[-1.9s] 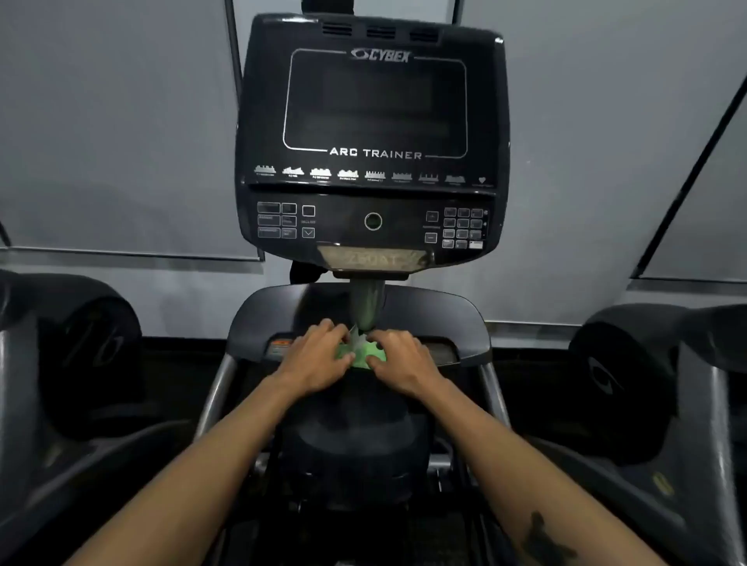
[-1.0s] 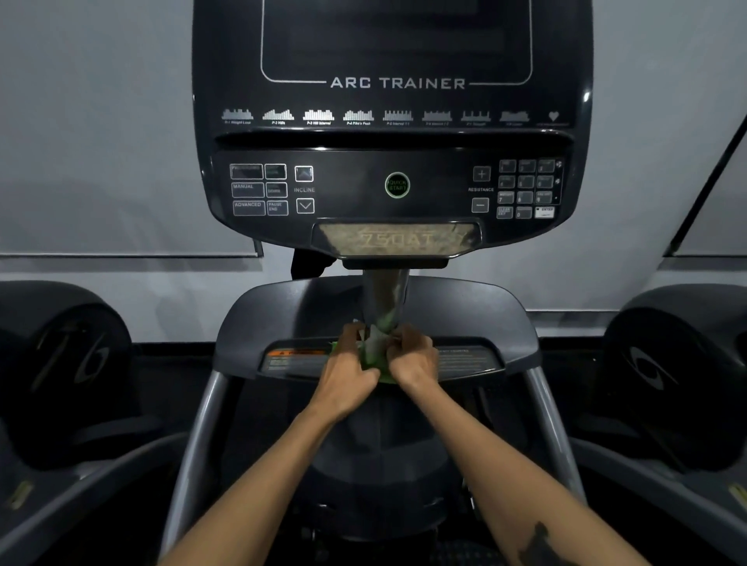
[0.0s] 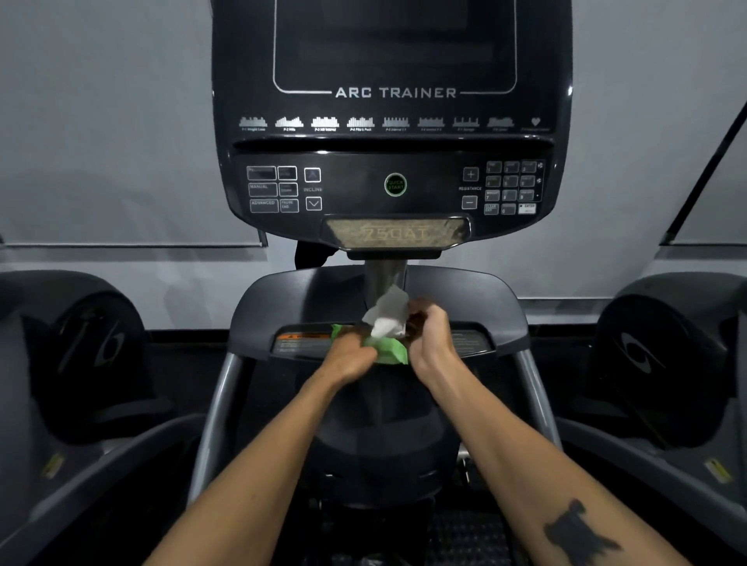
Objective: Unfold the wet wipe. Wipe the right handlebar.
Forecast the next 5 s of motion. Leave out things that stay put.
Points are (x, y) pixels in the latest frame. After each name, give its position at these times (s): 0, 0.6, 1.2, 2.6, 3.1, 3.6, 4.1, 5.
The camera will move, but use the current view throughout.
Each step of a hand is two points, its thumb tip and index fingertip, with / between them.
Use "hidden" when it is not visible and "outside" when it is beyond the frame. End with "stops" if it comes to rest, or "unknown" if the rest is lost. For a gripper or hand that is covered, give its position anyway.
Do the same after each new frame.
white wet wipe: (389, 313) (400, 337) (476, 478) hidden hidden outside outside outside
left hand: (378, 351)/(378, 343) (368, 333)/(375, 337) (434, 369)/(402, 378) unknown
right hand: (410, 308)/(402, 307) (417, 333)/(411, 328) (479, 427)/(505, 461) unknown

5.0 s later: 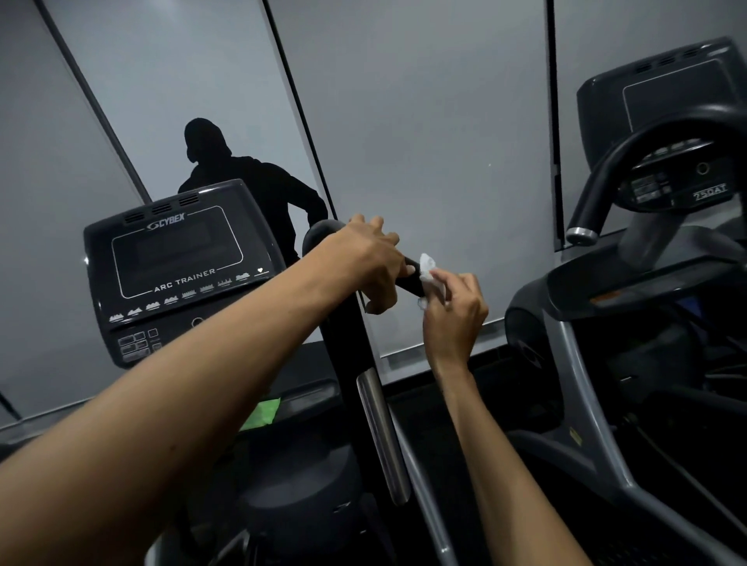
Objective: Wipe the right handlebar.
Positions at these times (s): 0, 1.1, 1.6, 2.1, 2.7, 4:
white wet wipe: (430, 278) (438, 288) (437, 295) (435, 301) (409, 267) (405, 255)
left hand: (383, 298)/(411, 265) (400, 266)/(412, 247) (397, 251)/(410, 241) (390, 249)/(401, 241) (383, 248)/(398, 231) (356, 246)/(375, 181)
right hand: (428, 277)/(426, 275) (443, 284)/(429, 281) unknown

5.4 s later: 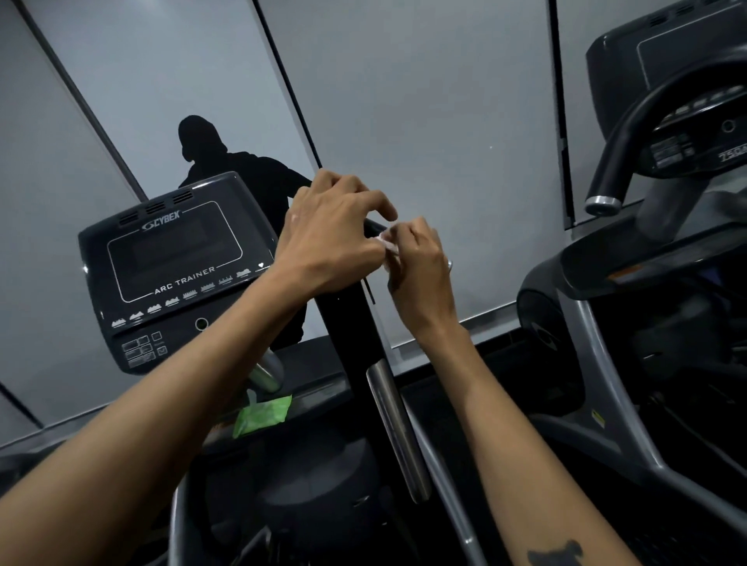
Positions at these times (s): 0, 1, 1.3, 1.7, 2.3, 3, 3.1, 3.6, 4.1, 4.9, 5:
white wet wipe: (388, 244) (414, 242) (416, 239) (430, 242) (460, 272) (405, 282) (413, 294) (416, 285) (403, 279) (444, 281) (442, 289)
right hand: (397, 254)/(392, 245) (416, 236)/(406, 234) (427, 237)/(409, 232) (431, 237)/(426, 238) (454, 268)/(434, 253) (399, 297)/(406, 271) (401, 300)/(408, 276) (407, 287)/(418, 278) (406, 281)/(409, 277) (445, 288)/(455, 265) (443, 289)/(455, 267)

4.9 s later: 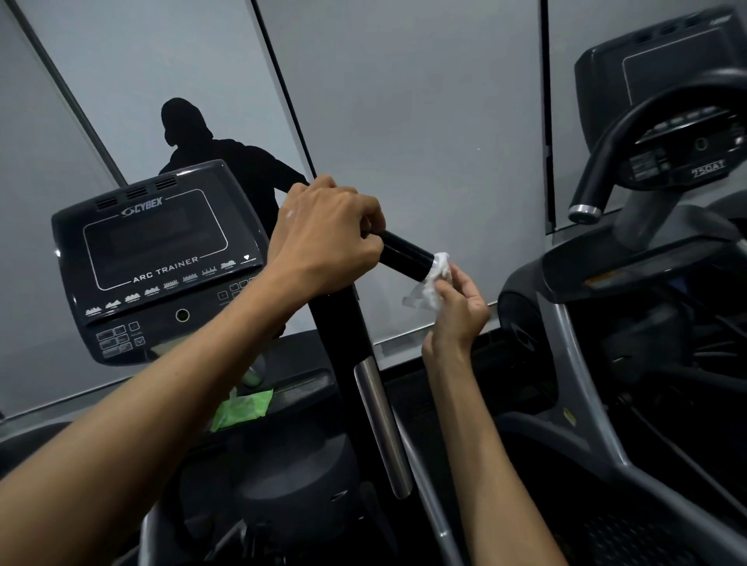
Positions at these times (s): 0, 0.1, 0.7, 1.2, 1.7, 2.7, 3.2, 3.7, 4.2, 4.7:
white wet wipe: (431, 281) (429, 289) (416, 244) (407, 236) (411, 241) (419, 239) (420, 288) (388, 279) (405, 282) (401, 228)
left hand: (370, 223)/(382, 218) (371, 224)/(383, 218) (371, 222)/(383, 216) (372, 224)/(381, 216) (371, 224)/(381, 219) (372, 224)/(384, 219) (371, 223)/(383, 218) (374, 223)/(384, 223) (364, 213)/(377, 204) (362, 192)/(372, 205)
right hand: (432, 288)/(443, 266) (430, 288)/(443, 267) (428, 264)/(411, 243) (402, 264)/(385, 240) (436, 256)/(427, 246) (429, 251)/(426, 252) (417, 293)/(404, 276) (377, 286)/(386, 268) (411, 277)/(404, 275) (413, 233)/(407, 240)

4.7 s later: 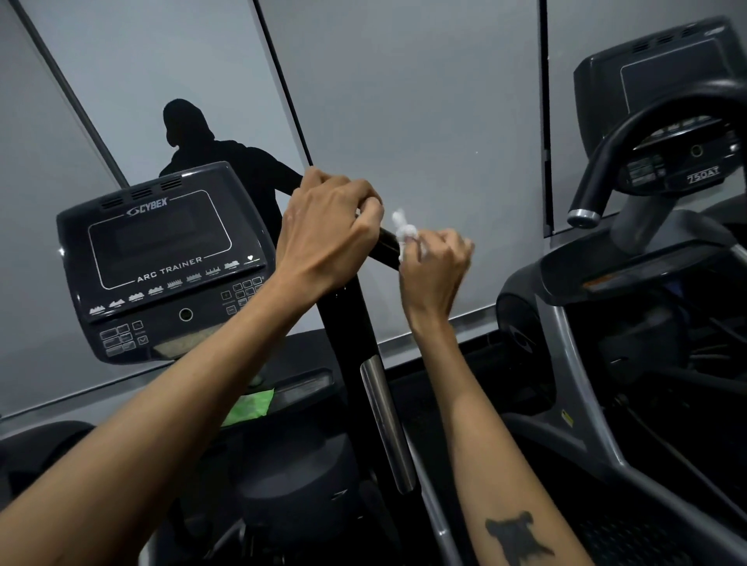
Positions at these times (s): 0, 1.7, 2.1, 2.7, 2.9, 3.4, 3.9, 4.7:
white wet wipe: (405, 230) (383, 261) (381, 264) (372, 262) (398, 269) (396, 234) (386, 229) (401, 232)
left hand: (369, 195)/(378, 207) (367, 180)/(365, 216) (366, 180)/(364, 215) (369, 184)/(365, 219) (371, 184)/(364, 220) (374, 186)/(367, 221) (379, 184)/(368, 221) (370, 184)/(366, 214)
right hand: (416, 236)/(411, 242) (380, 282)/(382, 267) (368, 277)/(378, 262) (357, 267)/(360, 260) (391, 279)/(392, 261) (400, 267)/(374, 231) (386, 235)/(380, 243) (406, 239)/(418, 258)

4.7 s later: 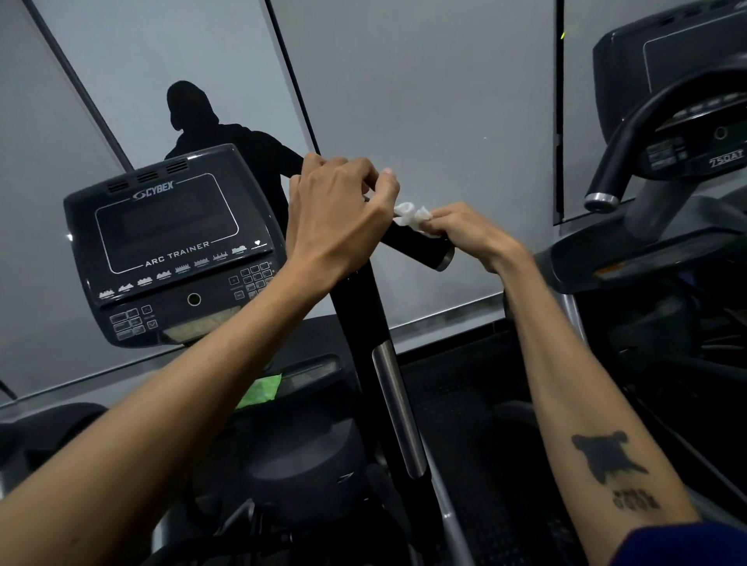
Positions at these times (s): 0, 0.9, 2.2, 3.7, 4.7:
white wet wipe: (412, 216) (399, 153) (374, 206) (368, 222) hidden
left hand: (383, 164)/(378, 195) (385, 167)/(398, 167) (338, 179)/(340, 175) (340, 179)/(343, 183) (340, 176)/(342, 183)
right hand: (417, 223)/(430, 242) (421, 165)/(408, 151) (374, 199)/(368, 198) (373, 229)/(369, 217) (335, 252)/(335, 246)

